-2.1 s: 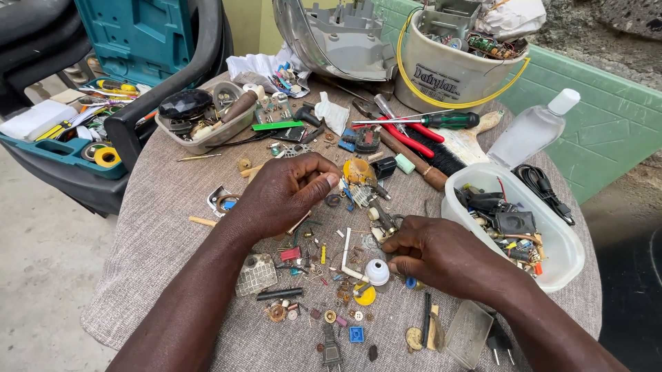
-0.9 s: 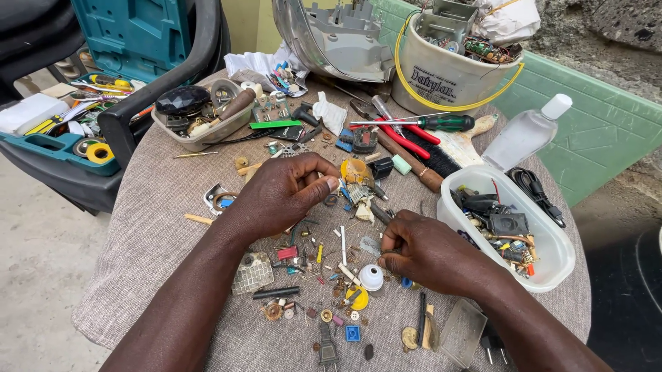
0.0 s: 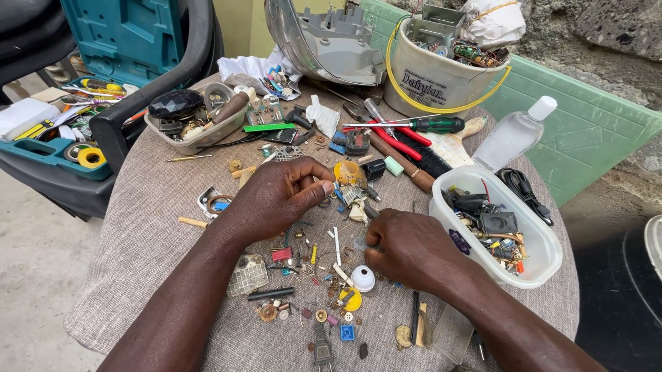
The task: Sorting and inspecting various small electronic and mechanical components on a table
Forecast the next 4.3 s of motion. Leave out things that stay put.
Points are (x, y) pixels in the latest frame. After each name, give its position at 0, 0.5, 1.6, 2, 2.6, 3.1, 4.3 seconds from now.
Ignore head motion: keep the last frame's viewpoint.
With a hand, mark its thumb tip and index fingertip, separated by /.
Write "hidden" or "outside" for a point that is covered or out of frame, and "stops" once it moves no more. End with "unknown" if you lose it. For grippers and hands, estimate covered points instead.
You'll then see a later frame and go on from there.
razor blade: (360, 245) hidden (493, 235) stops
dark metal cylinder: (370, 211) (370, 211) (370, 211) (376, 216) (435, 311) outside outside
left hand: (326, 184)/(332, 183) (326, 186)/(328, 186) (327, 186)/(329, 188) (324, 189)/(329, 188) (326, 192)/(328, 193) (331, 196)/(331, 195) (330, 197)/(331, 198)
right hand: (368, 250)/(373, 248) (489, 211)/(485, 213) (496, 194)/(494, 178) (373, 229)/(364, 210) (445, 305)/(426, 298) outside/(431, 371) (489, 352)/(483, 309)

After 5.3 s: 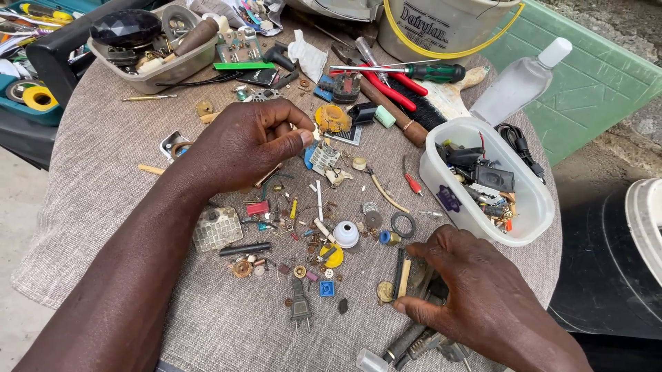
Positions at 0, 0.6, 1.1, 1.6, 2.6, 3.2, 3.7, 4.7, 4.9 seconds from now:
flat wooden piece: (403, 278) (498, 219) hidden hidden hidden hidden hidden hidden hidden
blue and brass fitting: (389, 238) (389, 238) (389, 238) (389, 238) (390, 236) (455, 204) (481, 193) stops
right hand: (399, 306)/(406, 250) (493, 249)/(506, 193) (421, 255)/(410, 240) (425, 274)/(408, 265) (390, 245)/(382, 227) (460, 217)/(453, 190) (379, 236)/(364, 221) (410, 207)/(404, 197) (468, 162)/(468, 146)

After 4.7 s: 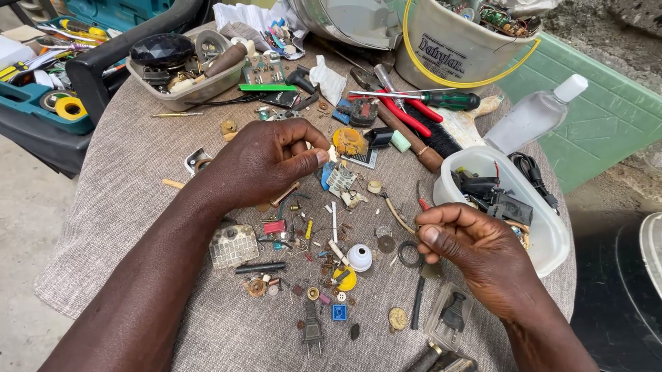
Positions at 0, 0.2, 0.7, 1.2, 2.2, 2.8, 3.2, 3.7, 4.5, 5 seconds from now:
white dome-shaped plastic cap: (359, 257) (359, 257) (359, 257) (372, 225) (381, 220) stops
short off-white tube: (338, 252) (338, 252) (338, 252) (346, 255) (354, 211) stops
left hand: (324, 158)/(326, 155) (324, 159)/(328, 155) (324, 167)/(326, 159) (330, 248)/(336, 238) (318, 209)/(320, 212) (330, 239)/(341, 235) (320, 238)/(326, 244) (333, 207)/(333, 201) (332, 200)/(336, 193) (330, 198)/(334, 192)
right hand: (424, 233)/(418, 223) (484, 192)/(484, 176) (443, 192)/(441, 181) (378, 238)/(369, 221) (374, 212)/(375, 212) (444, 203)/(452, 198) (507, 192)/(517, 184) (359, 263)/(362, 269) (336, 281)/(336, 281) (357, 241)/(344, 243)

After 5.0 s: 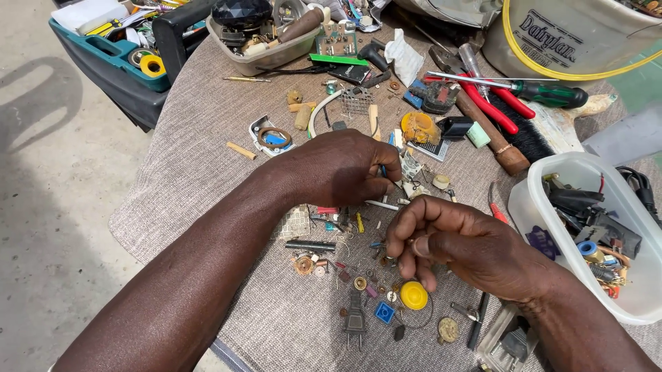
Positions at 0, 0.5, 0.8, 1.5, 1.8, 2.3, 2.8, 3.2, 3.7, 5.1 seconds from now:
right hand: (415, 243)/(400, 242) (380, 291)/(379, 297) (419, 249)/(399, 245) (371, 282)/(371, 285) (426, 210)/(410, 234) (378, 265)/(379, 266) (423, 209)/(425, 227) (393, 231)/(386, 239) (398, 247)/(400, 253) (383, 255)/(379, 257)

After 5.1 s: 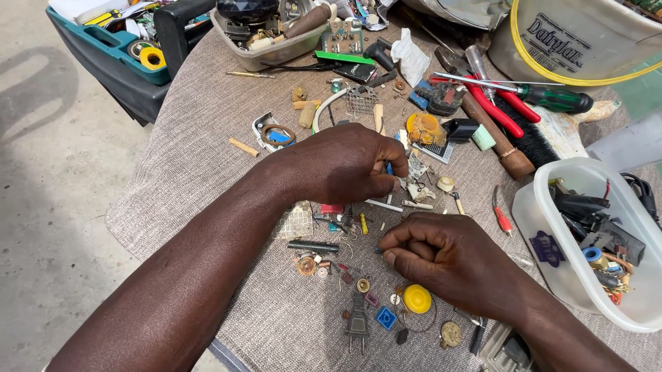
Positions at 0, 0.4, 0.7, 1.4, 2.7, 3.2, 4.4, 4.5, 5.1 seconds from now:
handful of tiny screws: hidden hidden hidden (468, 202) hidden hidden hidden (382, 251) hidden
left hand: (391, 187)/(399, 180) (393, 187)/(400, 182) (393, 188)/(400, 182) (389, 147)/(401, 151) (388, 149)/(399, 148) (390, 143)/(399, 143) (389, 142)/(398, 144) (395, 138)/(399, 140) (388, 140)/(397, 141)
right hand: (386, 256)/(381, 258) (394, 240)/(390, 243) (382, 258)/(379, 252) (487, 186)/(461, 183) (423, 283)/(422, 288) (400, 243)/(389, 262) (369, 256)/(370, 265) (386, 243)/(379, 239) (312, 271)/(303, 252)

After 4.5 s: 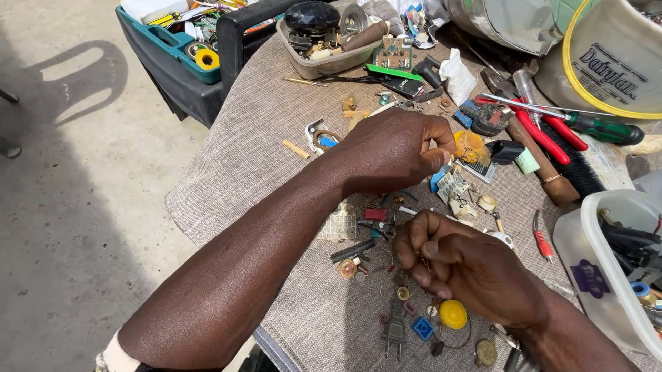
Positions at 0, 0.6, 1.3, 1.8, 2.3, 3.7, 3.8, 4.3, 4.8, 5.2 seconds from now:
right hand: (430, 255)/(423, 250) (354, 274)/(346, 255) (381, 261)/(369, 248) (377, 260)/(364, 250) (406, 255)/(396, 253) (382, 237)/(370, 218) (379, 225)/(367, 220) (380, 223)/(372, 226) (369, 252)/(364, 251) (411, 222)/(397, 241)

